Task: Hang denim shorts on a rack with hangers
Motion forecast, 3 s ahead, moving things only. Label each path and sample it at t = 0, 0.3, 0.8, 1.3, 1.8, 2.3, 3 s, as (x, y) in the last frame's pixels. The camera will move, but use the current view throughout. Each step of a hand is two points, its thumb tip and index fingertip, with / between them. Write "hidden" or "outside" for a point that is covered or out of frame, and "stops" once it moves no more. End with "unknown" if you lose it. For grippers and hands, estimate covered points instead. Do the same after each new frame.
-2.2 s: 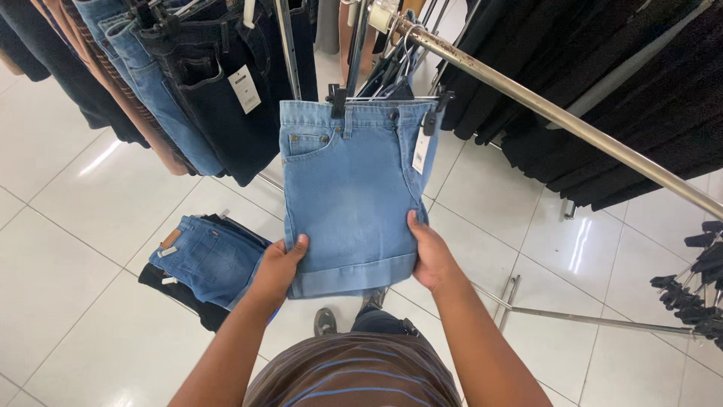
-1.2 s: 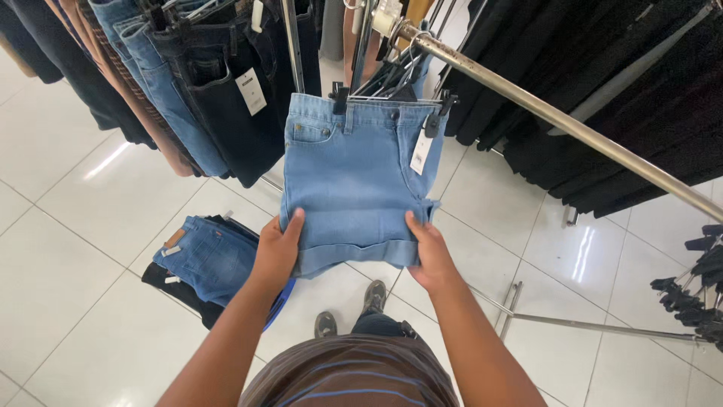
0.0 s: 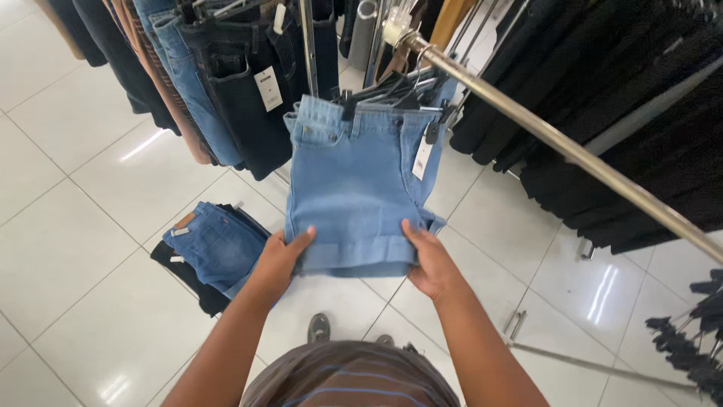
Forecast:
light blue denim shorts on clip hanger: (364, 184) (374, 190) (375, 184) (388, 195) (381, 184) (384, 189) (387, 189)
left hand: (320, 226)/(316, 232) (317, 243)/(316, 251) (326, 251)/(320, 252) (340, 253)/(342, 271) (320, 254)/(310, 254) (333, 260)/(337, 266) (346, 263)/(342, 262)
right hand: (398, 218)/(392, 220) (413, 237)/(414, 244) (427, 219)/(421, 226) (434, 228)/(432, 239) (445, 217)/(450, 217) (439, 233)/(438, 242) (447, 228)/(444, 235)

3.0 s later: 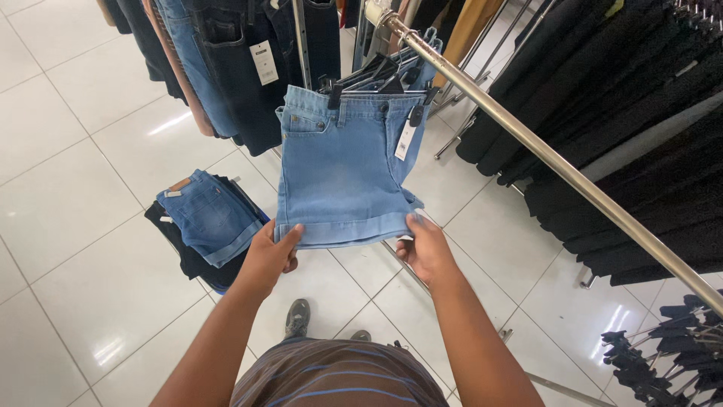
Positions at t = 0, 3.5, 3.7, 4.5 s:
light blue denim shorts on clip hanger: (352, 165) (341, 146) (350, 152) (362, 178)
left hand: (301, 230)/(299, 230) (367, 163)/(355, 174) (368, 174)/(367, 190) (360, 206)/(347, 221)

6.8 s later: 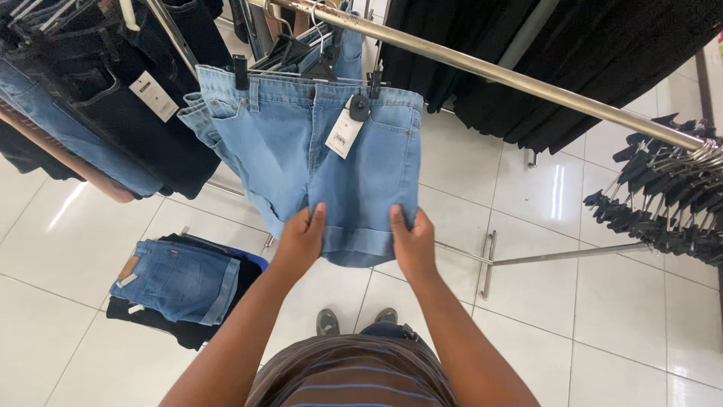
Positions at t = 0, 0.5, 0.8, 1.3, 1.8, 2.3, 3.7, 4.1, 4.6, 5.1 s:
light blue denim shorts on clip hanger: (322, 164) (318, 158) (324, 161) (327, 155) (324, 155) (330, 152) (360, 112) (325, 104) (339, 115) (328, 127)
left hand: (318, 206)/(318, 234) (297, 208)/(303, 225) (295, 209)/(304, 228) (295, 198)/(304, 221) (299, 208)/(301, 216) (293, 199)/(303, 214) (316, 187)/(319, 183) (306, 186)/(302, 179) (317, 155)/(306, 141) (297, 152)/(298, 143)
right hand: (397, 204)/(396, 222) (413, 205)/(410, 206) (425, 205)/(421, 213) (436, 201)/(431, 212) (426, 209)/(419, 224) (417, 208)/(417, 214) (451, 149)/(458, 142) (408, 144)/(395, 143) (359, 117)/(345, 114) (321, 125)/(298, 119)

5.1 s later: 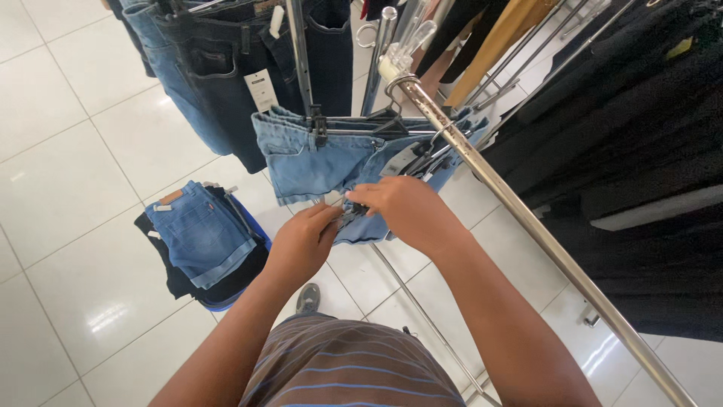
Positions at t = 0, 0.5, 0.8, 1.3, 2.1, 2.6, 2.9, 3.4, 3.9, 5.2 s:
light blue denim shorts on clip hanger: (378, 217) (365, 221) (384, 203) (423, 185) (413, 199) (392, 186) (387, 184) (385, 179) (377, 175) (377, 186)
left hand: (335, 224)/(342, 214) (332, 222)/(339, 208) (326, 218)/(331, 203) (418, 174)/(411, 143) (402, 166)/(384, 179) (383, 150)/(372, 158) (384, 147)/(369, 163) (383, 143)/(371, 151) (344, 146)/(341, 123) (473, 221)/(480, 170)
right hand: (372, 214)/(355, 194) (370, 216)/(356, 189) (504, 185)/(507, 175) (508, 190)/(495, 202) (510, 200)/(502, 215) (511, 194)/(498, 221) (510, 195)/(504, 226) (512, 201)/(513, 230) (513, 203)/(514, 227) outside

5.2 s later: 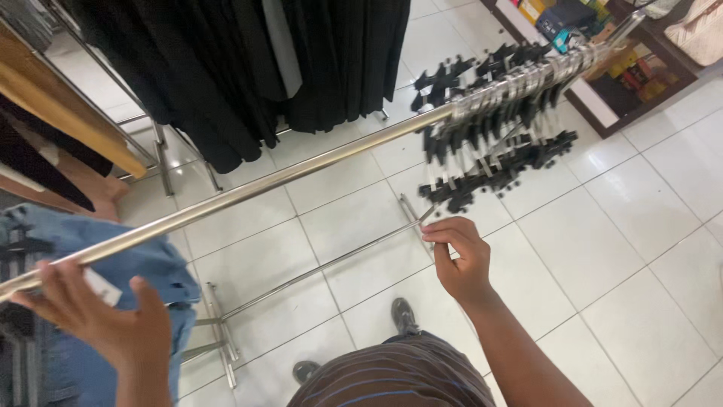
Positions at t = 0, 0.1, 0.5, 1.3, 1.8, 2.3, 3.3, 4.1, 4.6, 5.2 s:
black and metal clip hanger: hidden hidden hidden (428, 153) (406, 148) (393, 154) (299, 197) (124, 287) (77, 312) (37, 334)
left hand: (133, 278)/(65, 262) (157, 288)/(117, 274) (386, 246)/(389, 240) (430, 185)/(418, 171) (426, 184)/(424, 173) (398, 198)/(406, 189) (311, 247)/(318, 235) (141, 367)/(149, 344) (76, 396)/(98, 365) outside/(40, 393)
right hand: (439, 236)/(423, 241) (465, 219)/(448, 227) (488, 123)/(477, 108) (446, 122)/(428, 105) (460, 118)/(428, 107) (463, 122)/(426, 106) (430, 110)/(446, 129) (378, 123)/(373, 116) (223, 235)/(210, 208) (230, 238)/(228, 210)

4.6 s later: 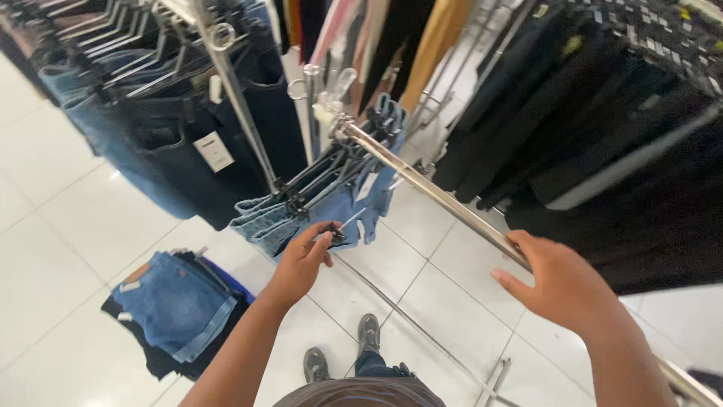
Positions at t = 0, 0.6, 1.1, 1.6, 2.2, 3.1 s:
black and metal clip hanger: (378, 198) (350, 180) (350, 181) (349, 179) (350, 176) (354, 181)
left hand: (328, 234)/(343, 229) (291, 204)/(310, 202) (269, 188)/(296, 190) (267, 191)/(273, 196) (297, 196)/(280, 196) (257, 311)/(243, 290)
right hand: (497, 278)/(507, 251) (487, 278)/(505, 262) (485, 279)/(503, 260) (486, 277)/(504, 259) (486, 273)/(504, 255) (468, 306)/(466, 298)

